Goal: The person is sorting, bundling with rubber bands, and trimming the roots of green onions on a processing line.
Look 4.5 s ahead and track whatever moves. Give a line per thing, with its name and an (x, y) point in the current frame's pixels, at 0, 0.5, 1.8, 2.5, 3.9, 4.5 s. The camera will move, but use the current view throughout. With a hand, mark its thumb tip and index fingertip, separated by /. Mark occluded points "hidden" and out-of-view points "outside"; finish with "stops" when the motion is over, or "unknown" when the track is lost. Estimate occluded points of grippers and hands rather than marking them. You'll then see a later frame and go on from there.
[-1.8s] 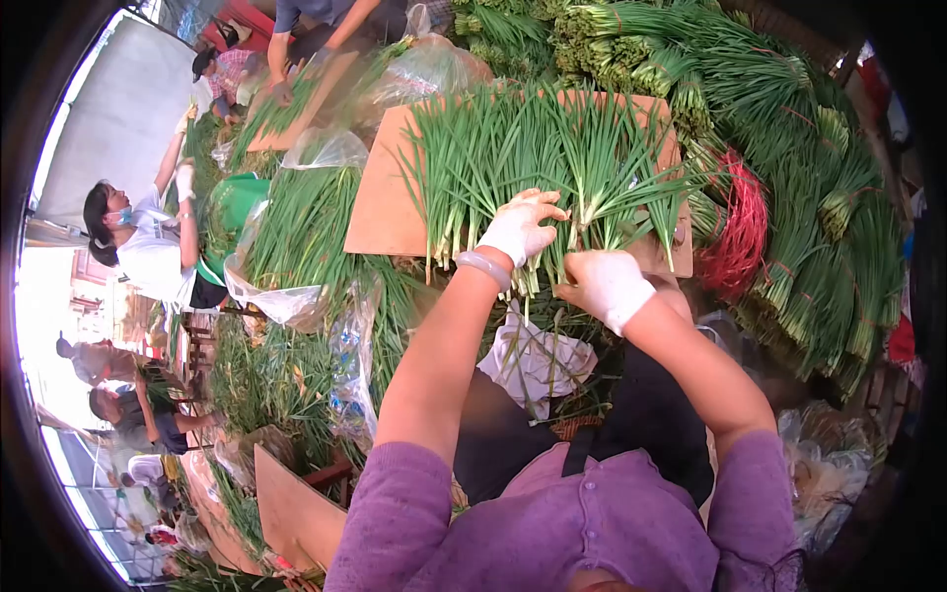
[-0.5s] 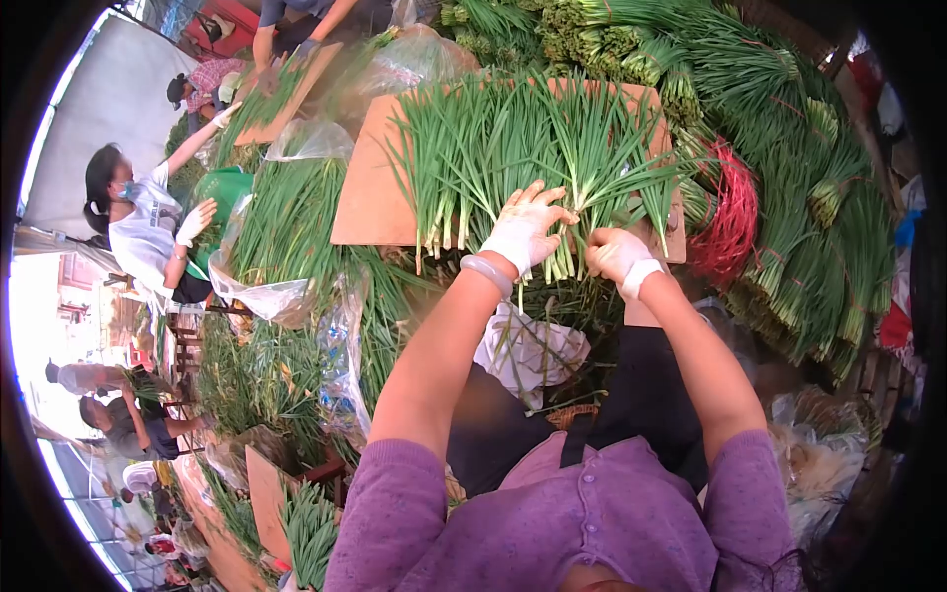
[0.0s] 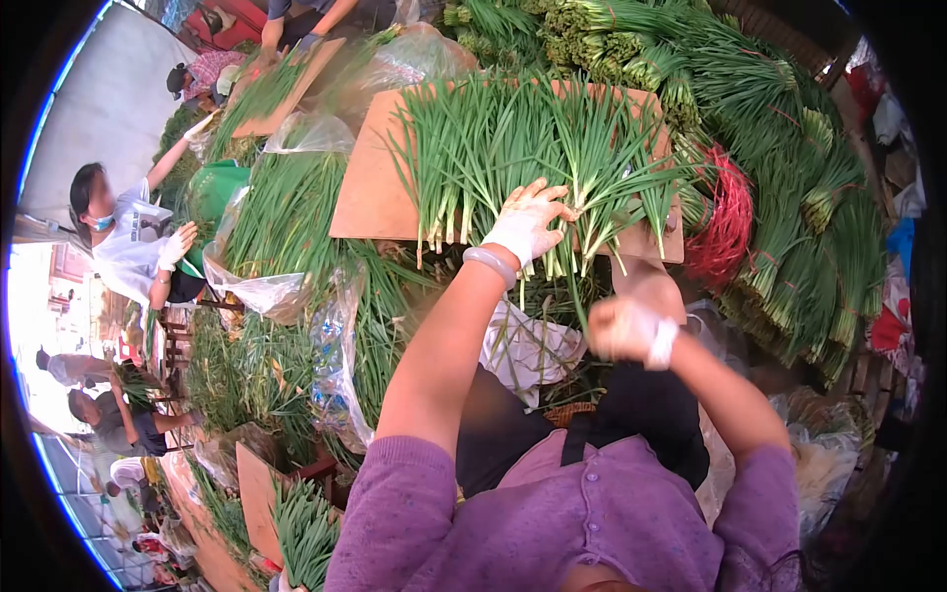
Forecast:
bunch of green onions: (528, 160) (543, 156) (531, 159) (515, 154) (510, 155) (499, 159)
left hand: (557, 232)/(570, 218) (587, 187)/(584, 156) (476, 182)/(461, 145) (590, 210)/(574, 173) (471, 176)/(452, 154) (513, 193)/(471, 138)
right hand: (592, 342)/(599, 343) (687, 263)/(696, 281) (617, 225)/(619, 213) (637, 232)/(639, 230) (530, 98)/(512, 79) (540, 47)/(523, 58)

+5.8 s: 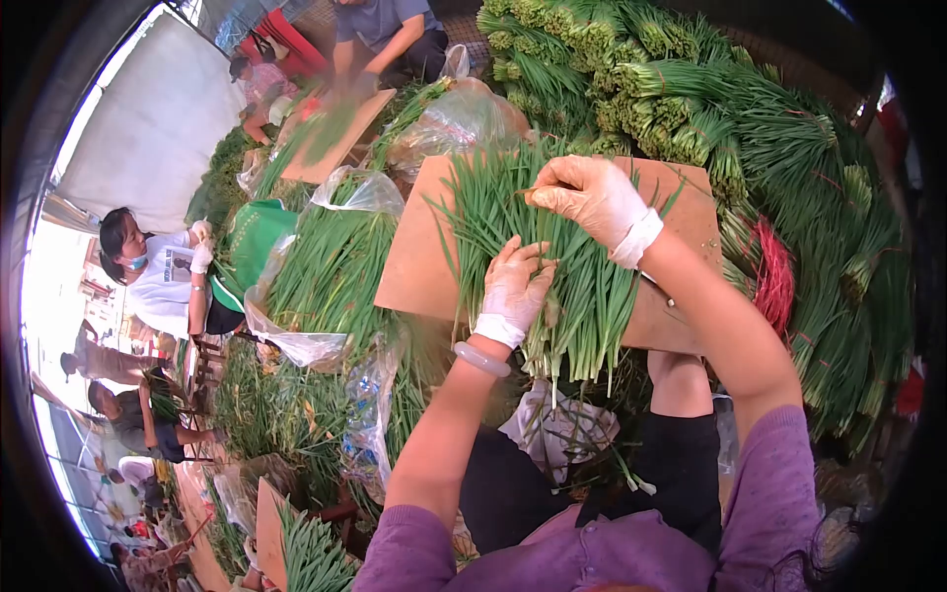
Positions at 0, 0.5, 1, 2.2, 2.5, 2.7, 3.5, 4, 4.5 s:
left hand: (550, 275)/(548, 262) (550, 309)/(544, 278) (503, 277)/(514, 271) (556, 334)/(555, 317) (556, 338)/(558, 306) (553, 334)/(558, 309) stops
right hand: (535, 202)/(536, 188) (526, 277)/(518, 281) (614, 365)/(611, 339) (566, 307)/(565, 267) (595, 248)/(599, 247) (655, 225)/(660, 222) (698, 140)/(688, 147) (633, 207)/(620, 190) (624, 150)/(621, 156)

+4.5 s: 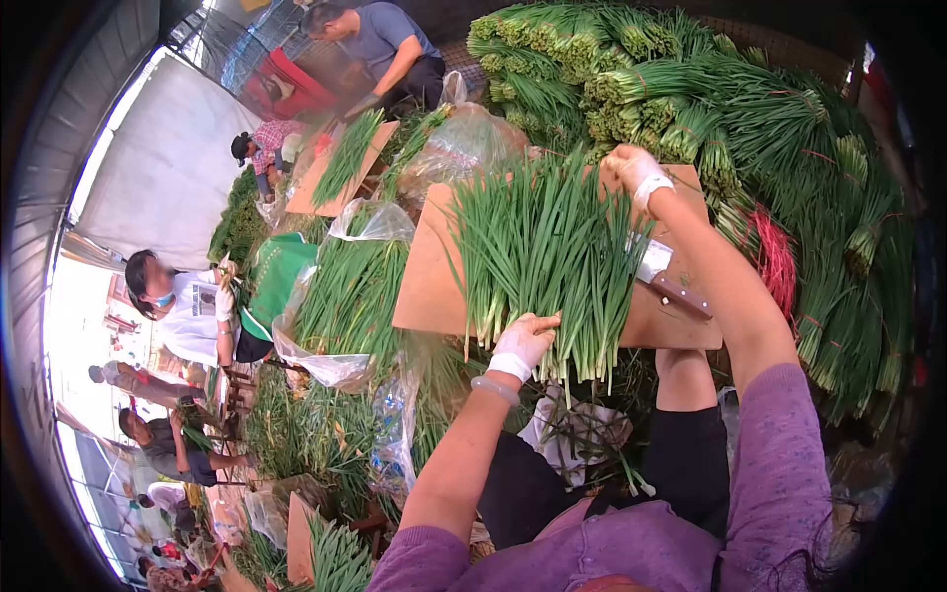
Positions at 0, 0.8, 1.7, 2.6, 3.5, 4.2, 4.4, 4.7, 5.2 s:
bunch of green onions: (550, 259) (548, 253) (561, 270) (477, 222) (526, 231) (548, 275) (547, 273) (545, 278) (525, 278)
left hand: (549, 334)/(556, 321) (559, 265)/(565, 269) (514, 291)/(497, 271) (485, 251)/(462, 194) (471, 175)/(499, 176) (486, 301)/(477, 291) (581, 316)/(539, 273) (528, 319)/(497, 286) (590, 335)/(577, 280)
right hand: (601, 161)/(600, 166) (578, 386)/(566, 374) (601, 279)/(618, 274) (477, 244)/(475, 191) (518, 152)/(537, 146) (646, 300)/(648, 302) (588, 342)/(602, 324) (621, 329)/(630, 336) (575, 246)/(586, 246)

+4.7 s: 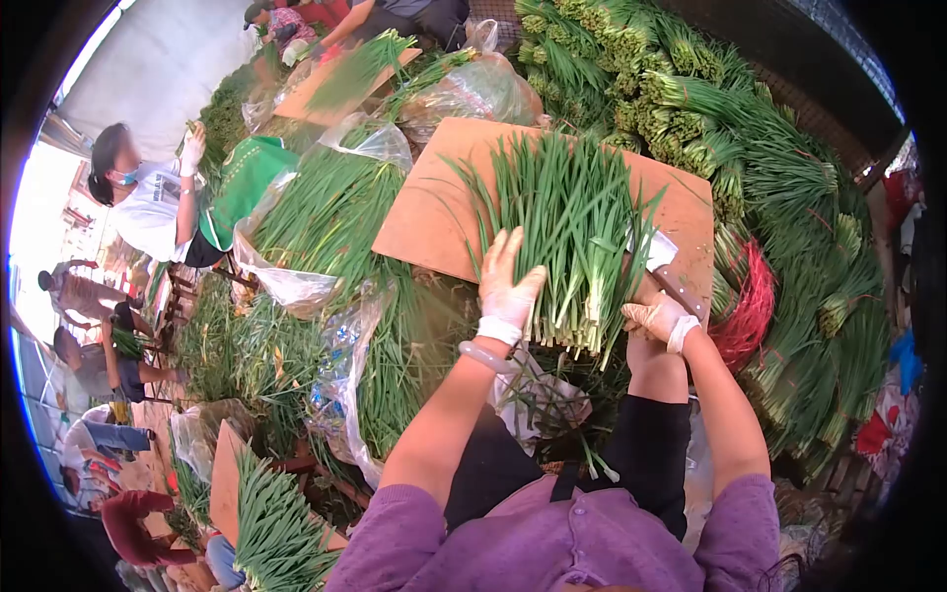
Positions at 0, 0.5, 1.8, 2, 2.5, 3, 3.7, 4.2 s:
bunch of green onions: (565, 237) (548, 230) (554, 233) (555, 230) (533, 226) (545, 226) (548, 233) (551, 233)
left hand: (541, 273)/(517, 231) (603, 304)/(601, 248) (512, 239)/(527, 248) (520, 242)/(530, 249) (486, 222)/(488, 203) (507, 232)/(516, 229) (510, 251)/(497, 215) (547, 248)/(533, 214)
right hand: (625, 307)/(627, 317) (612, 213)/(618, 217) (523, 187)/(521, 181) (523, 193)/(524, 193) (505, 162)/(518, 165) (513, 235)/(516, 243) (562, 216)/(576, 212) (545, 211)/(550, 210)

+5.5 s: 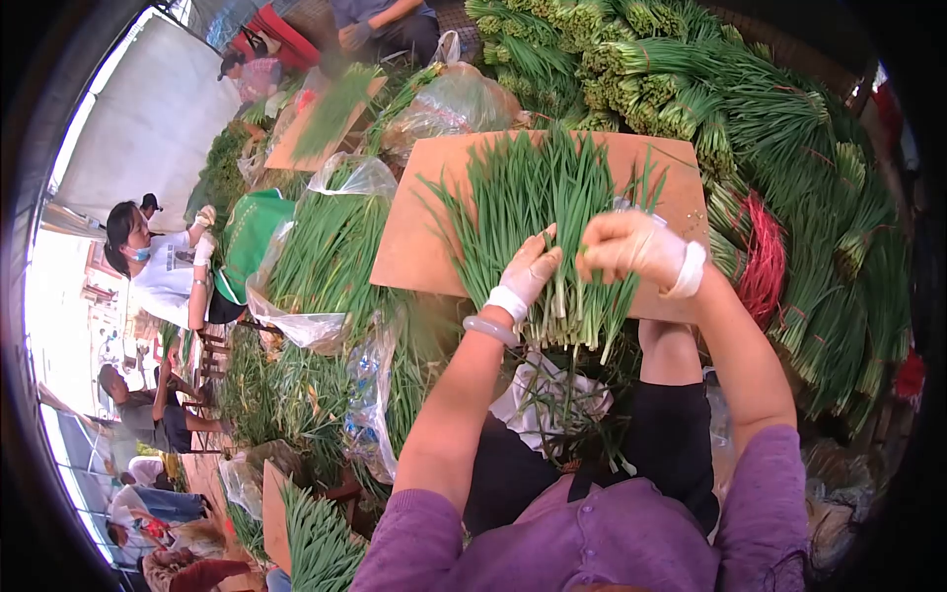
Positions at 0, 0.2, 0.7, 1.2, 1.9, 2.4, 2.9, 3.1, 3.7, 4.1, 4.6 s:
left hand: (559, 257)/(550, 228) (556, 252)/(554, 248) (551, 239)/(548, 246) (564, 263)/(572, 283) (506, 241)/(522, 261) (531, 261)/(539, 268) (517, 263)/(534, 275) (521, 268)/(531, 274) (516, 285)/(501, 284) (628, 278)/(636, 274) (604, 290)/(610, 294)
right hand: (587, 260)/(588, 259) (572, 289)/(583, 283) (559, 297)/(577, 303) (567, 301)/(559, 322) (575, 445)/(571, 427) (565, 282)/(570, 269) (557, 313)/(560, 308) (539, 282)/(541, 280) (634, 379)/(638, 370) (601, 324)/(609, 297) (626, 399)/(624, 400)

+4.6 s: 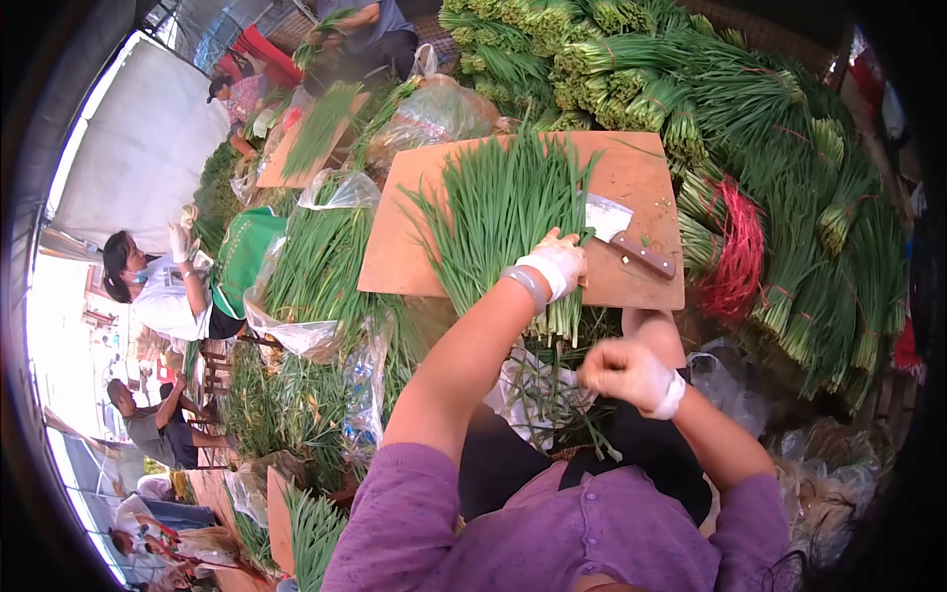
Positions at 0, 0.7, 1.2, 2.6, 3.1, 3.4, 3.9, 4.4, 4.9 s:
bunch of green onions: (511, 229) (511, 224) (509, 221) (511, 240) (511, 240) (511, 240) (513, 236) (490, 222) (485, 232)
thin red tie band: hidden hidden hidden (631, 343) (505, 311) (436, 292) (439, 279) (467, 244) (451, 268)
left hand: (572, 281)/(579, 285) (573, 285)/(584, 271) (571, 285)/(583, 270) (575, 370)/(576, 361) (438, 297)/(439, 301) (422, 277)/(417, 279) (430, 268)/(433, 271) (466, 248)/(468, 249) (439, 265)/(442, 263)
right hand: (588, 379)/(589, 380) (761, 342)/(762, 336) (771, 287)/(772, 288) (707, 299)/(701, 298) (591, 288)/(600, 280) (586, 283)/(593, 275) (591, 259)/(597, 256) (469, 247)/(470, 241) (457, 259)/(461, 255)

